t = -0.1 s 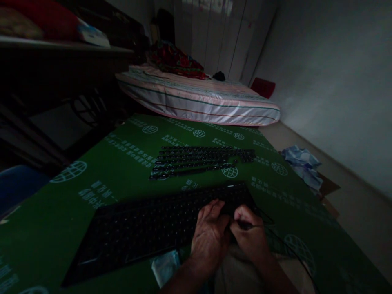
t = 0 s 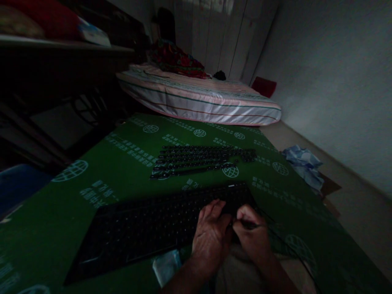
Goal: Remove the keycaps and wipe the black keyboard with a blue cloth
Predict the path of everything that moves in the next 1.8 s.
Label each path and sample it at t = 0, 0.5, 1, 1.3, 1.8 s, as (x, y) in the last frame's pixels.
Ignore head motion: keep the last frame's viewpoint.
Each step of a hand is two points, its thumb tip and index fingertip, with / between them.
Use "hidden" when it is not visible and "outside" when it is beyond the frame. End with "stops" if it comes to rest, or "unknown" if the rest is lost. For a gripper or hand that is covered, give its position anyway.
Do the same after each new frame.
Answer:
wire keycap puller with dark handle: (247, 225) (251, 223) (252, 223) (263, 218) (266, 219)
left hand: (226, 228)/(232, 222) (227, 224)/(232, 220) (225, 225)/(231, 220) (226, 222)/(225, 216) (225, 221)/(224, 215)
right hand: (236, 222)/(239, 224) (233, 218)/(240, 226) (233, 216)/(237, 223) (250, 205)/(241, 198) (254, 206)/(244, 198)

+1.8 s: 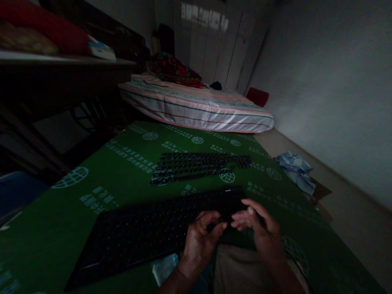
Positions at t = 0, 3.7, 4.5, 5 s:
wire keycap puller with dark handle: (261, 220) (259, 169) (258, 215) (247, 217)
left hand: (223, 224)/(222, 218) (218, 232)/(223, 227) (222, 224)/(224, 220) (223, 225)/(226, 221)
right hand: (249, 208)/(240, 202) (251, 165)/(248, 160) (241, 213)/(247, 225) (233, 218)/(241, 229)

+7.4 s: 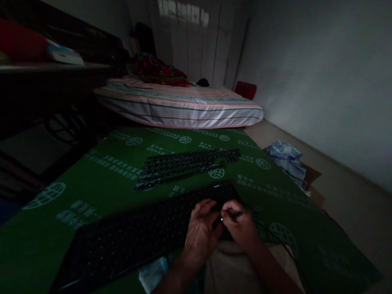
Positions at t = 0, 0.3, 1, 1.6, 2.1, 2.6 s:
wire keycap puller with dark handle: (233, 216) (236, 220) (249, 217) (234, 225) (232, 222) (247, 186)
black keycap: hidden hidden (217, 214) (216, 212) (217, 214) (236, 185)
left hand: (217, 223)/(222, 219) (216, 222)/(223, 215) (214, 216)/(218, 214) (215, 216)/(216, 212) (217, 219)/(219, 217) (215, 221)/(217, 214)
right hand: (224, 213)/(222, 215) (221, 215)/(221, 221) (233, 208)/(225, 203) (223, 218)/(217, 213) (222, 219)/(216, 216) (237, 188)/(237, 183)

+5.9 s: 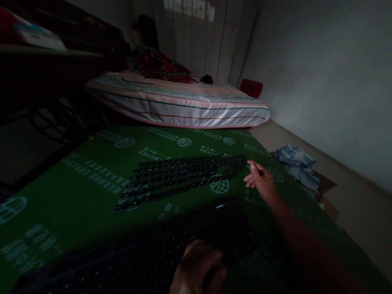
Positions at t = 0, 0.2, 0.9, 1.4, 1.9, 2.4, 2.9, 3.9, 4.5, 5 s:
wire keycap puller with dark handle: (260, 172) (273, 175) (280, 263) (266, 243) (259, 233) (255, 234) (254, 240) (255, 244) (262, 248) (270, 249)
left hand: (214, 268)/(224, 267) (218, 264)/(225, 260) (222, 258)/(221, 248) (221, 255)/(223, 246) (223, 251)/(227, 244) (224, 253)/(230, 253) (227, 264)/(233, 255) (237, 254)/(241, 238) (240, 254)/(243, 244) (239, 253)/(243, 253)
right hand: (251, 166)/(246, 163) (260, 169)/(255, 173) (272, 254)/(265, 254) (245, 238)/(250, 246) (242, 230)/(247, 241) (239, 233)/(245, 246) (241, 232)/(245, 250) (243, 240)/(242, 250) (250, 242)/(248, 256) (259, 240)/(250, 248)

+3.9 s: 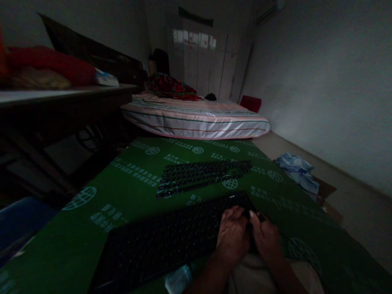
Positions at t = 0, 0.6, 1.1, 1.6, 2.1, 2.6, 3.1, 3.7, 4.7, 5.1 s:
wire keycap puller with dark handle: (260, 218) (265, 220) (271, 219) (280, 220) (274, 223) (256, 224) (262, 200) (253, 178) stops
black keycap: hidden hidden hidden (245, 213) (245, 211) (241, 211) (249, 195) (247, 174) stops
left hand: (247, 229)/(249, 220) (250, 229)/(251, 223) (249, 228)/(251, 228) (243, 217)/(245, 213) (246, 216)/(246, 215) (245, 215)/(245, 217) (241, 214)/(237, 205) (240, 225)/(243, 215) stops
right hand: (251, 213)/(250, 225) (256, 215)/(256, 229) (262, 211)/(257, 223) (269, 209)/(266, 206) (261, 217)/(258, 211) (253, 218)/(241, 217) (253, 198)/(249, 197) (250, 179)/(246, 178) stops

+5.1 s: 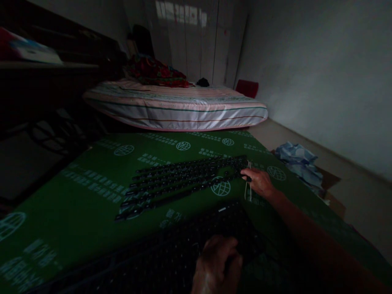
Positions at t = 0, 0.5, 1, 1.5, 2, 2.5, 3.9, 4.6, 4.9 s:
wire keycap puller with dark handle: (248, 179) (248, 178) (249, 179) (248, 178) (262, 174) (285, 216) (272, 239) (277, 238) (281, 242)
left hand: (232, 259)/(239, 245) (232, 260)/(239, 244) (232, 259)/(239, 246) (232, 259)/(239, 246) (234, 255)/(240, 243) (235, 251)/(241, 241) (249, 263)/(253, 258) (255, 245)/(256, 244) (249, 241)/(255, 247)
right hand: (245, 177)/(239, 175) (245, 176)/(240, 174) (245, 178)/(240, 176) (245, 176)/(240, 175) (251, 172)/(249, 168) (266, 220)/(270, 224) (260, 239)/(263, 241) (262, 237)/(268, 239) (258, 238)/(267, 247)

